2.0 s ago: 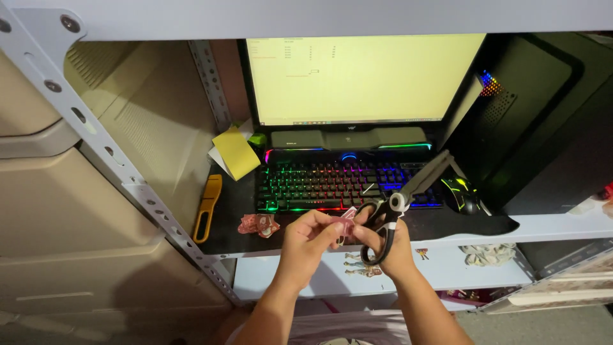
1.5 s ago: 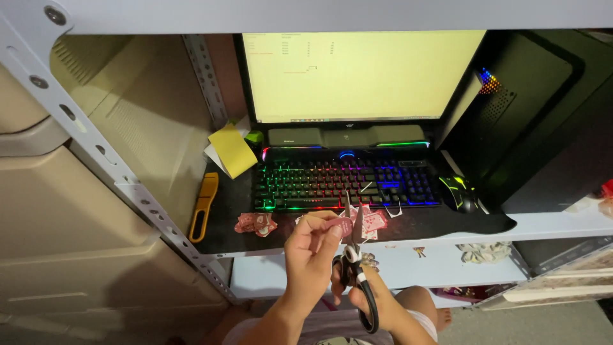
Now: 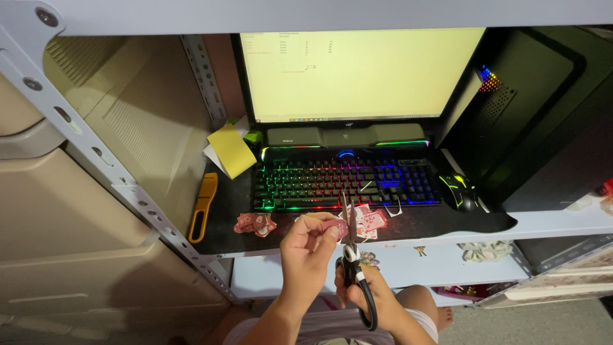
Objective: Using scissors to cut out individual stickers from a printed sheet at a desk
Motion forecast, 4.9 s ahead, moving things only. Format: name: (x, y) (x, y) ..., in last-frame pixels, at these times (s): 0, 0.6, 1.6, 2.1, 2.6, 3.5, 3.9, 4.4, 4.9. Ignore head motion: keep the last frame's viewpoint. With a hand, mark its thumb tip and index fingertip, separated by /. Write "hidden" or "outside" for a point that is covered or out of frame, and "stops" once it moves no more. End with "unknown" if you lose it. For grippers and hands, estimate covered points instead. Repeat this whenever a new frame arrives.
right hand: (352, 290)/(339, 285) (352, 288)/(344, 288) (352, 290)/(344, 290) (352, 292)/(348, 295) stops

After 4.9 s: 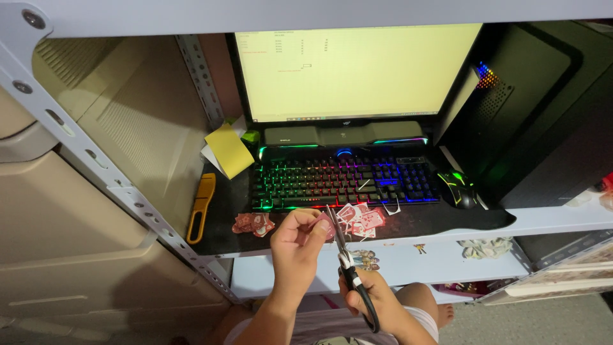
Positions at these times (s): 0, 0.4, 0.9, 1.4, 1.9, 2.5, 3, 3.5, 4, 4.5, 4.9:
black-handled scissors: (346, 259) (345, 260) (345, 260) (346, 259) (346, 260) (348, 261) (354, 252) (355, 251) (355, 256) stops
small pink sticker piece: (325, 226) (324, 226) (323, 225) (324, 225) (325, 225) (329, 222) (340, 228) (342, 228) (338, 228) stops
left hand: (325, 228)/(323, 225) (324, 228)/(321, 225) (324, 226)/(321, 222) (328, 226)/(323, 221) (328, 227)/(323, 223) (327, 224)/(325, 219) (341, 233)/(341, 229) (346, 234)/(345, 227) (344, 235)/(343, 227) (343, 238)/(342, 231) (345, 238)/(342, 233)
right hand: (349, 295)/(347, 297) (349, 295)/(347, 298) (349, 295)/(348, 299) (350, 296)/(347, 298) (349, 295)/(348, 299) (352, 296)/(343, 300) (357, 284)/(341, 289) (359, 282)/(341, 288) (361, 289)/(343, 290) stops

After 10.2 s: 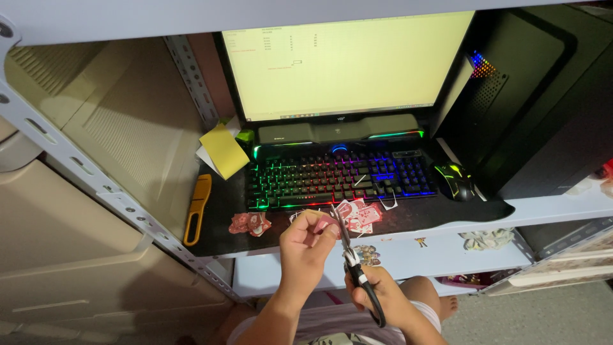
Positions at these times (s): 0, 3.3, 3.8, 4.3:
black-handled scissors: (351, 258) (425, 197) (446, 194) (426, 193)
small pink sticker piece: (326, 226) hidden hidden (337, 215)
right hand: (354, 292)/(355, 296) (409, 214)/(417, 209) (427, 211)/(440, 213) (408, 210)/(418, 208)

